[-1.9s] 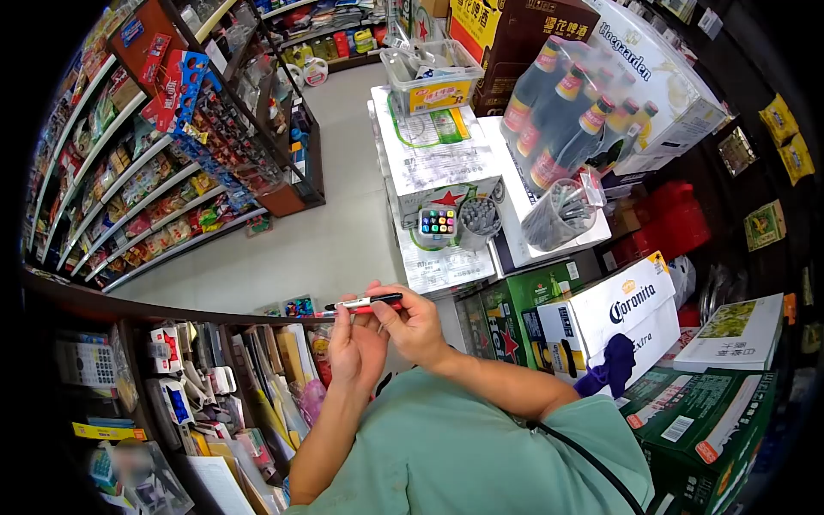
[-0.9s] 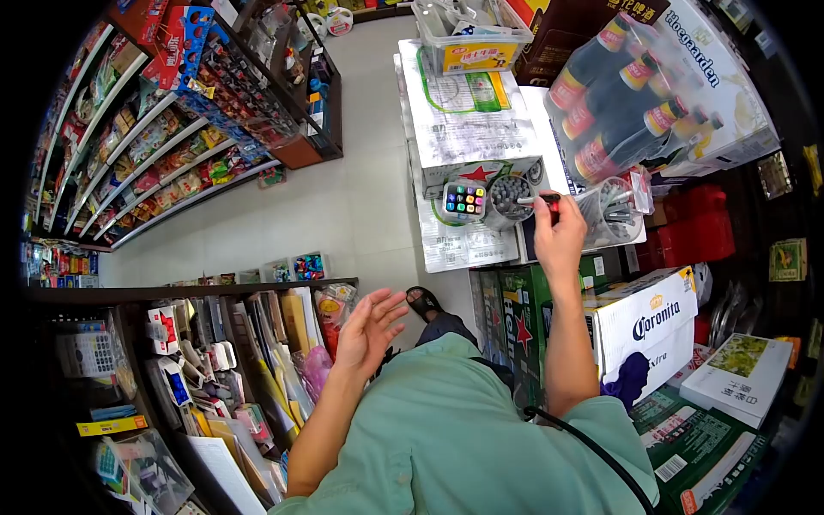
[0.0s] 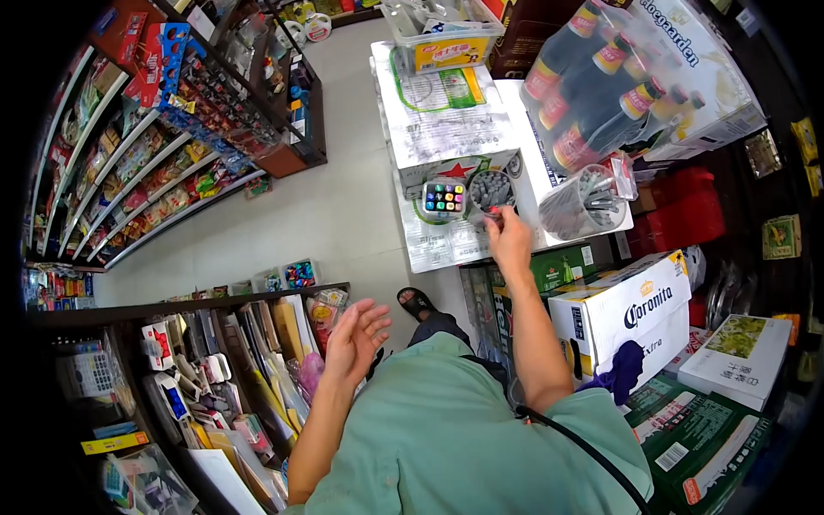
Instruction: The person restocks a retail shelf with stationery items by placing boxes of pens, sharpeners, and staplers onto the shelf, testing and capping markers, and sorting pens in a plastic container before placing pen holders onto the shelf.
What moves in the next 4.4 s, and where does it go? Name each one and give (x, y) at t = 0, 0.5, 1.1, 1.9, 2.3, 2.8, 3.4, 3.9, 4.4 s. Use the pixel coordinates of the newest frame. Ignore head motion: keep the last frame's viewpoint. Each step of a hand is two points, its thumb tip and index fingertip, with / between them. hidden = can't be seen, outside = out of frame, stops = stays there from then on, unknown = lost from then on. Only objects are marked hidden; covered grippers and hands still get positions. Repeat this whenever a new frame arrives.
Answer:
red and black marker pens: (494, 214) (409, 258) (157, 378) (143, 417) (146, 439) hidden hidden hidden hidden
clear pen tub with blue oval label: (491, 196) (411, 255) (211, 360) (187, 389) (158, 403) hidden hidden hidden hidden
left hand: (351, 309)/(370, 303) (380, 313)/(348, 258) (225, 440)/(197, 330) (215, 472)/(172, 369) (219, 471)/(133, 412) unknown
right hand: (487, 222)/(498, 214) (446, 262)/(459, 255) (263, 294)/(248, 256) (183, 406)/(161, 380) unknown

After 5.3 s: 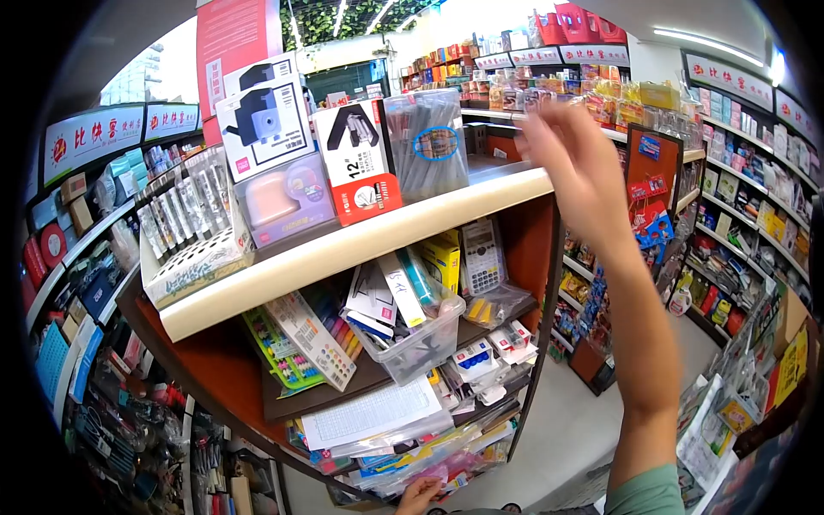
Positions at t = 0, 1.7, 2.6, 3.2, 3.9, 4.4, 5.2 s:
clear pen tub with dark oval label: hidden hidden (695, 480) (626, 403) (619, 364) (625, 351) (560, 92)

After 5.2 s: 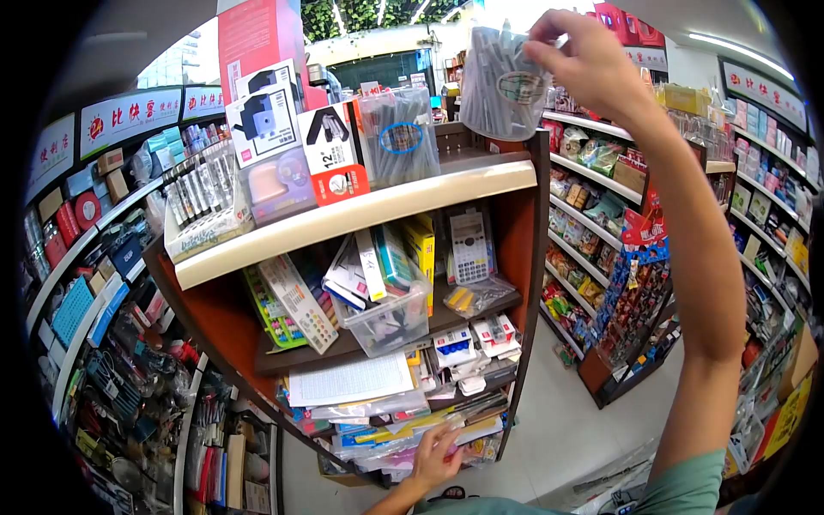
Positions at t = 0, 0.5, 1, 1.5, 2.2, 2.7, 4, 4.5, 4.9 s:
clear pen tub with dark oval label: (506, 84) (462, 127) (463, 125) hidden hidden hidden hidden hidden hidden
clear rectangular bin of packaged pens: (735, 441) (735, 441) (735, 441) (735, 441) (735, 441) (737, 437) (613, 461) (601, 464) (592, 453)
pen in long printed packet: hidden hidden hidden hidden hidden hidden (615, 448) (592, 442) (602, 431)
left hand: (462, 448)/(458, 430) (438, 473)/(437, 455) (446, 471)/(448, 456) (473, 481)/(481, 471) (485, 480)/(493, 471) (467, 489)/(475, 479) (561, 485)/(577, 461) (555, 485)/(571, 462) (557, 475)/(569, 454)
right hand: (532, 49)/(536, 47) (469, 83)/(479, 91) (471, 71)/(473, 58) (539, 441)/(545, 426) (731, 467)/(722, 470) (732, 451)/(726, 453) outside (617, 458)/(619, 448) (629, 441)/(630, 430)

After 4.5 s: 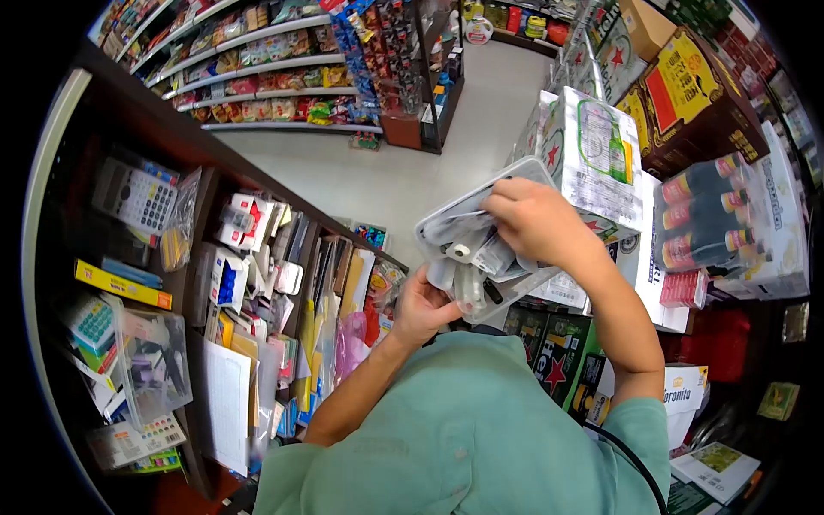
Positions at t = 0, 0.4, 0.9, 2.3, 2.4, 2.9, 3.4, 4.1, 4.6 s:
clear rectangular bin of packaged pens: (494, 241) (468, 241) (472, 227) (612, 158) (610, 154) (609, 151) (605, 149) (610, 155) (610, 155)
pen in long printed packet: (457, 224) (455, 206) (436, 221) hidden hidden (608, 135) (640, 148) stops
white pen: hidden hidden hidden hidden hidden hidden hidden (660, 155) (643, 195)
clear plastic pen sleeve: hidden hidden hidden hidden hidden hidden hidden (660, 155) (640, 195)
left hand: (469, 305)/(456, 265) (457, 297)/(445, 260) (464, 291)/(452, 257) (589, 184)/(589, 161) (591, 179)/(590, 158) (591, 169)/(588, 152) (582, 175)/(581, 160) (585, 143)/(584, 136) (589, 210)/(588, 207)
right hand: (508, 219)/(498, 207) (503, 193)/(491, 180) (464, 251)/(457, 243) (656, 151)/(660, 152) (648, 158)/(651, 156) (647, 139)/(646, 138) (619, 166)/(623, 146) (709, 144)/(700, 143) (695, 184)/(680, 184)

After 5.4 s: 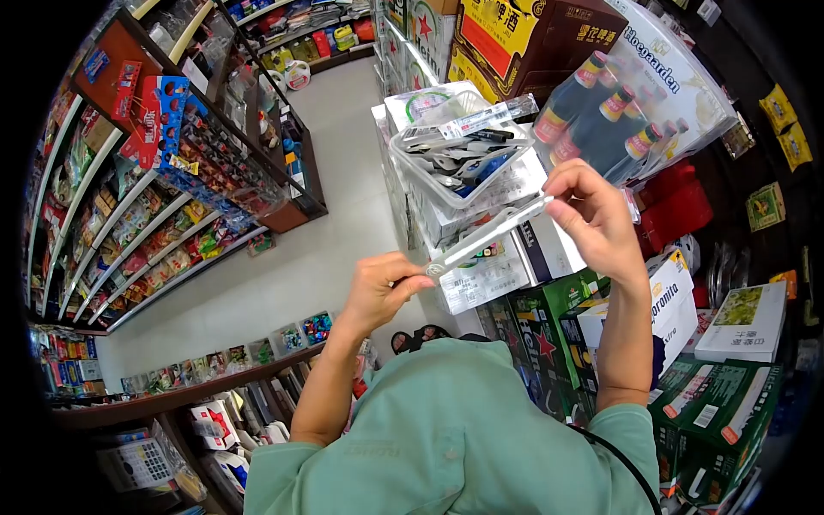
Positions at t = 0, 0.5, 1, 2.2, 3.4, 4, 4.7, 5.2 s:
white pen: (492, 234) (547, 207) (549, 221) (518, 254) (597, 261) (586, 269) (577, 285) (573, 288)
clear plastic pen sleeve: (487, 237) (467, 255) (473, 272) (497, 274) (497, 267) stops
left hand: (429, 283)/(427, 276) (429, 305)/(429, 294) (432, 326)/(437, 306) (487, 300)/(486, 289) (475, 307)/(474, 314) (475, 310)/(475, 314) (479, 311)/(479, 308) (482, 312)/(484, 313)
right hand: (548, 211)/(551, 199) (601, 185)/(598, 177) (596, 194)/(594, 186) (551, 286)/(550, 277) (602, 239)/(584, 255) (591, 243)/(575, 268) (554, 290)/(553, 273) (547, 296)/(546, 278)

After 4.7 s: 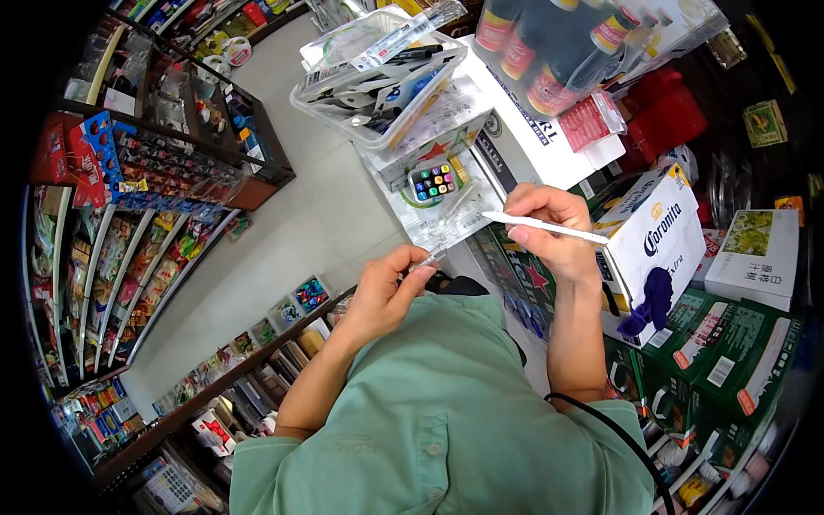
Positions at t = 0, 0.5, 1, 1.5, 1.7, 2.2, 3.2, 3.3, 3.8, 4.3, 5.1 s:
white pen: (546, 227) (540, 231) (538, 238) (485, 256) (468, 253) (507, 252) (530, 233) (527, 229) (468, 234) (452, 235) (427, 236)
clear plastic pen sleeve: (458, 205) (458, 205) (458, 205) (458, 205) (458, 205) (458, 205) (451, 231) (448, 231) (443, 245) (433, 261) (424, 238)
small clear pen cap: (429, 260) (431, 265) (430, 271) (440, 271) (435, 267) (475, 265) (506, 255) (504, 252) hidden hidden hidden
left hand: (429, 270)/(431, 265) (431, 272)/(436, 271) (434, 277)/(438, 272) (437, 283)/(438, 273) (435, 281)/(436, 271) (450, 282)/(447, 267) (440, 259)/(440, 240) (438, 263)/(440, 244) (429, 272)/(425, 249) (437, 283)/(436, 261) (427, 272)/(425, 255)
right hand: (514, 236)/(511, 213) (506, 246)/(502, 222) (499, 256)/(498, 238) (482, 273)/(468, 233) (511, 225)/(491, 238) (524, 244)/(515, 242) (559, 207)/(537, 210) (558, 199)/(530, 200) (494, 233)/(484, 227) (467, 235)/(431, 214) (452, 214)/(447, 195)

